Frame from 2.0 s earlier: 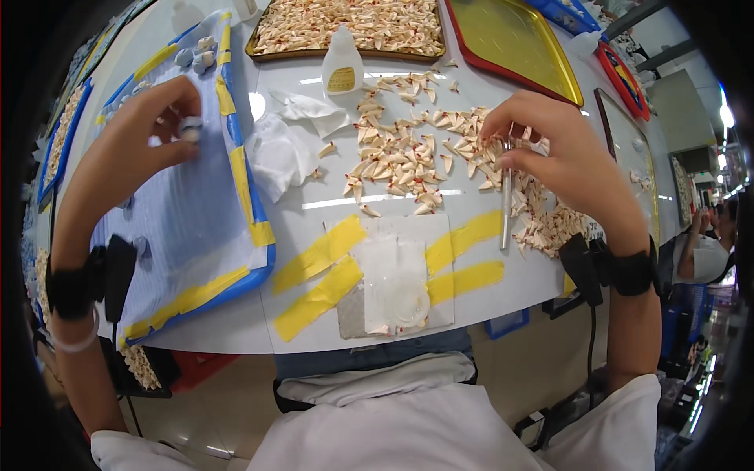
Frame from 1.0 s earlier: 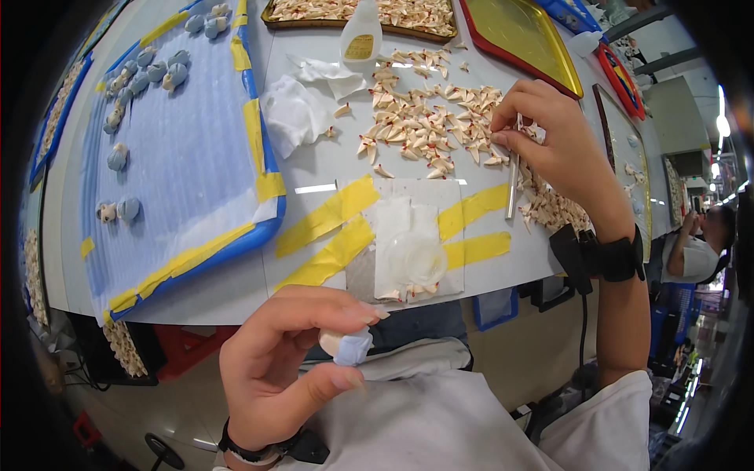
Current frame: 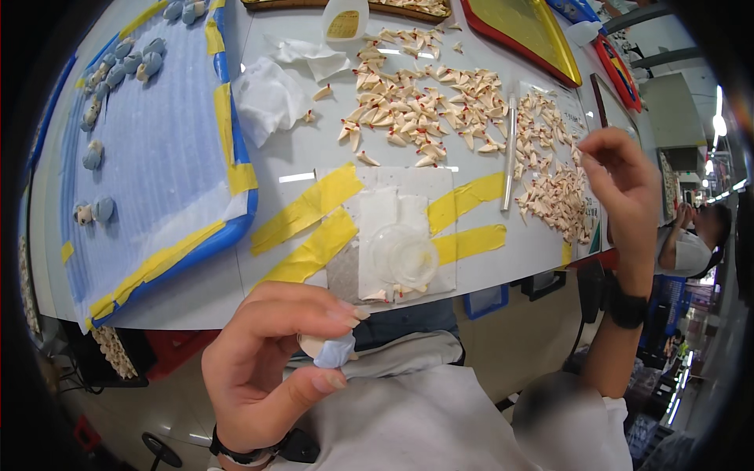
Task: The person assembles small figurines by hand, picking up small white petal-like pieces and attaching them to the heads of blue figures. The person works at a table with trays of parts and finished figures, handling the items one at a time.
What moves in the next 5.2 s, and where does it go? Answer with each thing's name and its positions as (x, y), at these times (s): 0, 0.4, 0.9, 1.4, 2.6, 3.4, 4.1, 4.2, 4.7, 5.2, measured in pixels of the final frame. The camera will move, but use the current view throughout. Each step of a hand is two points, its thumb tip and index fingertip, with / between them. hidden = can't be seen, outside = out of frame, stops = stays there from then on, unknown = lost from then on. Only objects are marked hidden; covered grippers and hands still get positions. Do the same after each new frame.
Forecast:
blue-haired figurine head: (329, 349) (324, 329) (269, 317) (265, 328) (353, 351) (297, 334) (320, 351) (329, 350) (334, 368) (351, 375)
white red-tipped petal piece: (580, 153) (597, 220) (476, 245) (415, 261) (386, 369) (328, 353) (328, 356) (328, 356) (328, 359) (338, 370)
white red-tipped petal piece: hidden hidden hidden hidden hidden hidden (437, 257) (437, 257) (397, 370) (386, 368)
left hand: (344, 383)/(332, 319) (344, 374)/(334, 297) (284, 345)/(294, 280) (305, 366)/(307, 289) (380, 380)/(341, 335) (350, 381)/(305, 305) (372, 403)/(337, 371) (378, 410)/(341, 373) (394, 403)/(349, 318) (390, 421)/(345, 334)
right hand: (589, 162)/(586, 150) (592, 230)/(600, 206) (485, 249)/(500, 223) (420, 262)/(432, 239) (457, 310)/(460, 314) (591, 192)/(586, 168) (472, 260)/(472, 255) (473, 260)/(469, 257) (403, 362)/(431, 355) (399, 373)/(406, 371)

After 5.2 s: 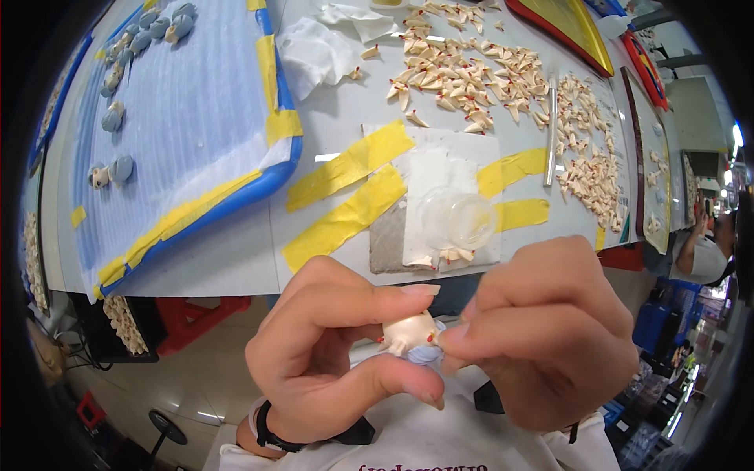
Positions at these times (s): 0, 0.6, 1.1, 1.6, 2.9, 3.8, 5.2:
blue-haired figurine head: (413, 336) (660, 182) (669, 158) (669, 158) hidden hidden hidden
blue-haired figurine head: (121, 170) (121, 170) (130, 169) (160, 239) (359, 310) (428, 310) (404, 302)
white red-tipped petal piece: hidden hidden hidden (597, 162) (551, 211) (457, 369) (425, 314)
left hand: (437, 398)/(390, 300) (92, 206)/(81, 164) (128, 195)/(130, 155) (186, 300)/(157, 248) (396, 365)/(366, 290) (449, 374)/(426, 281) (412, 334)/(395, 282)
right hand: (446, 345)/(460, 340) (662, 197)/(660, 183) (614, 188)/(612, 168) (608, 169)/(608, 160) (554, 218)/(577, 196) (450, 379)/(495, 351) (530, 121)/(539, 114)

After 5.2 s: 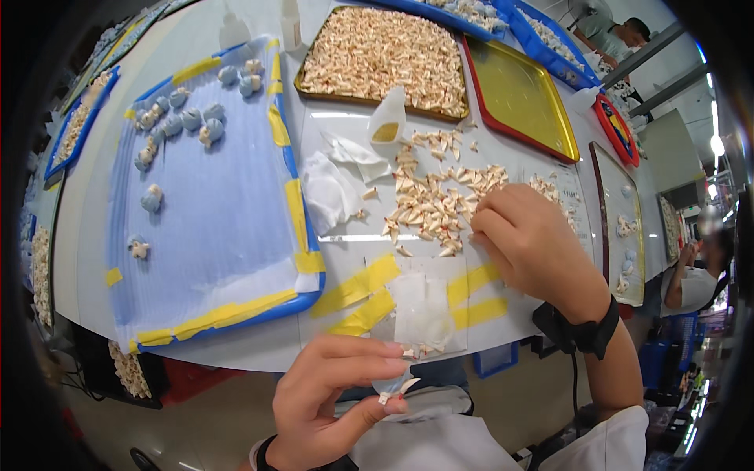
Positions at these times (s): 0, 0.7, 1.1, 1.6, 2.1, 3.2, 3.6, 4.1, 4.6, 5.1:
blue-haired figurine head: (391, 379) (367, 396) (379, 393) (392, 396) (399, 403) (616, 261) (628, 263) hidden hidden hidden
blue-haired figurine head: (139, 248) (139, 248) (139, 248) (139, 248) (139, 248) (127, 244) (126, 256) (300, 368) (339, 387) (379, 377)
white red-tipped petal piece: (406, 386) (365, 399) (363, 379) (369, 391) (375, 403) hidden hidden hidden hidden hidden
white red-tipped petal piece: hidden (499, 313) (447, 329) (436, 394) (412, 404) hidden hidden hidden hidden hidden
left hand: (398, 400)/(386, 367) (392, 426)/(356, 370) (393, 437)/(376, 404) (416, 434)/(385, 370) (420, 444)/(386, 379) (134, 254)/(131, 228) (128, 273)/(122, 250) (305, 389)/(282, 353) (359, 412)/(325, 375) (385, 415)/(366, 359)
right hand: (491, 235)/(498, 231) (504, 318)/(517, 307) (478, 330)/(473, 326) (453, 389)/(463, 384) (428, 395)/(426, 399) (600, 257)/(601, 237) (558, 251)/(558, 244) (589, 228)/(584, 218) (589, 282)/(589, 267) (550, 301)/(557, 287)

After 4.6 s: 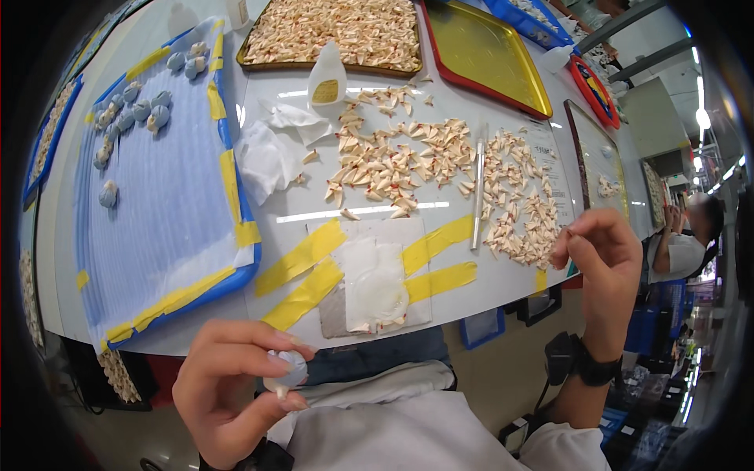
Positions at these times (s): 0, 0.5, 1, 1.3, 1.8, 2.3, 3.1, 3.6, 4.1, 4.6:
blue-haired figurine head: (284, 371) (312, 354) (266, 343) (268, 357) (278, 355) (333, 385) (309, 359) (313, 361) (298, 382) (290, 371)
white red-tipped petal piece: hidden (526, 258) (462, 263) (413, 301) (423, 332) (413, 411) (347, 372) (365, 377) (350, 390) (314, 373)
white red-tipped petal piece: hidden hidden hidden hidden hidden hidden hidden hidden (495, 179) (412, 285)
left hand: (308, 398)/(270, 358) (330, 403)/(313, 339) (338, 409)/(300, 349) (356, 424)/(312, 370) (363, 406)/(340, 353) (386, 419)/(367, 364) (359, 406)/(305, 342) (372, 405)/(328, 346) (385, 415)/(333, 351) (361, 404)/(317, 363)
right hand: (571, 242)/(571, 225) (525, 264)/(532, 246) (462, 257)/(483, 240) (426, 294)/(434, 280) (417, 319)/(440, 310) (418, 396)/(443, 386) (487, 191)/(489, 175) (488, 186)/(490, 174) (511, 181)/(506, 167) (441, 283)/(433, 280)

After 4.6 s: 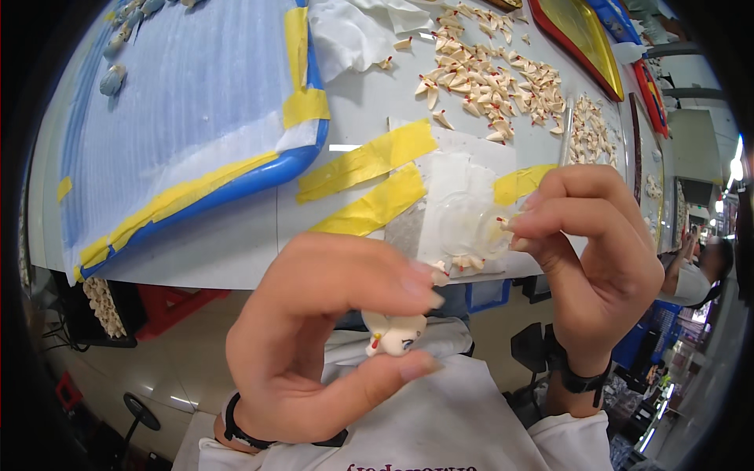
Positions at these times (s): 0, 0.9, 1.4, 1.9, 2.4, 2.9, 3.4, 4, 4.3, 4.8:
blue-haired figurine head: (396, 332) (439, 349) (444, 347) (634, 249) hidden hidden hidden hidden hidden hidden
blue-haired figurine head: (113, 80) (113, 80) (113, 80) (113, 80) (104, 125) (170, 305) (391, 322) (405, 321) (377, 302) (409, 306)
white red-tipped petal piece: (376, 326) (404, 339) (411, 355) hidden hidden hidden hidden hidden hidden hidden
white red-tipped petal piece: (507, 223) (499, 358) (470, 348) hidden hidden hidden hidden hidden hidden hidden
white red-tipped petal piece: hidden hidden hidden hidden hidden hidden hidden (633, 236) (617, 206) (506, 253)
left hand: (428, 372)/(397, 312) (459, 400)/(413, 308) (459, 402)/(410, 317) (285, 259)/(271, 164) (102, 135)/(102, 110) (221, 400)/(157, 334) (403, 370)/(405, 307) (412, 363)/(429, 298) (414, 359)/(370, 257) (417, 355)/(402, 271)
right hand: (537, 229)/(542, 222) (507, 370)/(531, 342) (472, 350)/(497, 348) (637, 262)/(640, 229) (637, 209)/(642, 183) (600, 193)/(607, 180) (627, 183)/(631, 178) (655, 223)/(657, 213) (617, 205)/(632, 189) (526, 235)/(540, 220)

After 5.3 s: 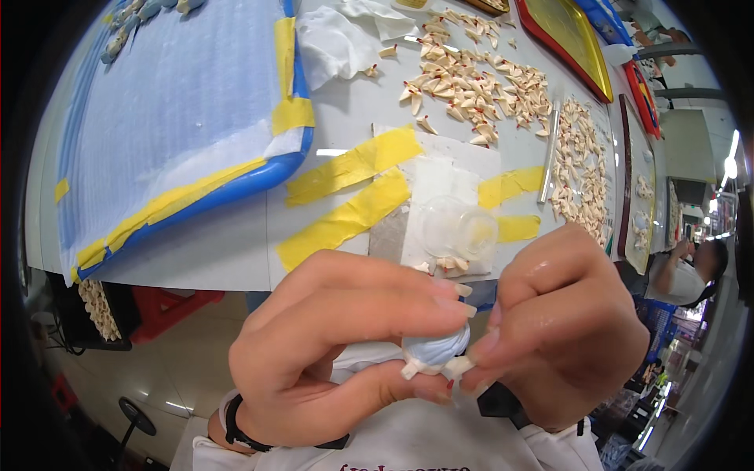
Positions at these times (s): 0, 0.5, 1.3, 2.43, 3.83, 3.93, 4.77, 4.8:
blue-haired figurine head: (435, 347) (412, 346) (352, 302) (416, 320) (642, 226) (645, 234) hidden hidden
blue-haired figurine head: (191, 4) (191, 4) (191, 4) (191, 4) (191, 4) (191, 4) (275, 384) (295, 390)
white red-tipped petal piece: (457, 369) (441, 349) (357, 313) (378, 309) hidden hidden hidden hidden
left hand: (439, 392)/(426, 318) (423, 367)/(385, 308) (423, 374)/(335, 249) (455, 398)/(408, 273) (114, 175)/(105, 120) (98, 68)/(111, 36) (338, 458)/(230, 376) (341, 445)/(247, 364)
right hand: (440, 353)/(487, 351) (555, 247)/(584, 216) (610, 258)/(617, 228) (509, 277)/(527, 264) (641, 233)/(643, 218) (643, 242)/(647, 221) (581, 152)/(583, 143) (586, 151)/(588, 144)

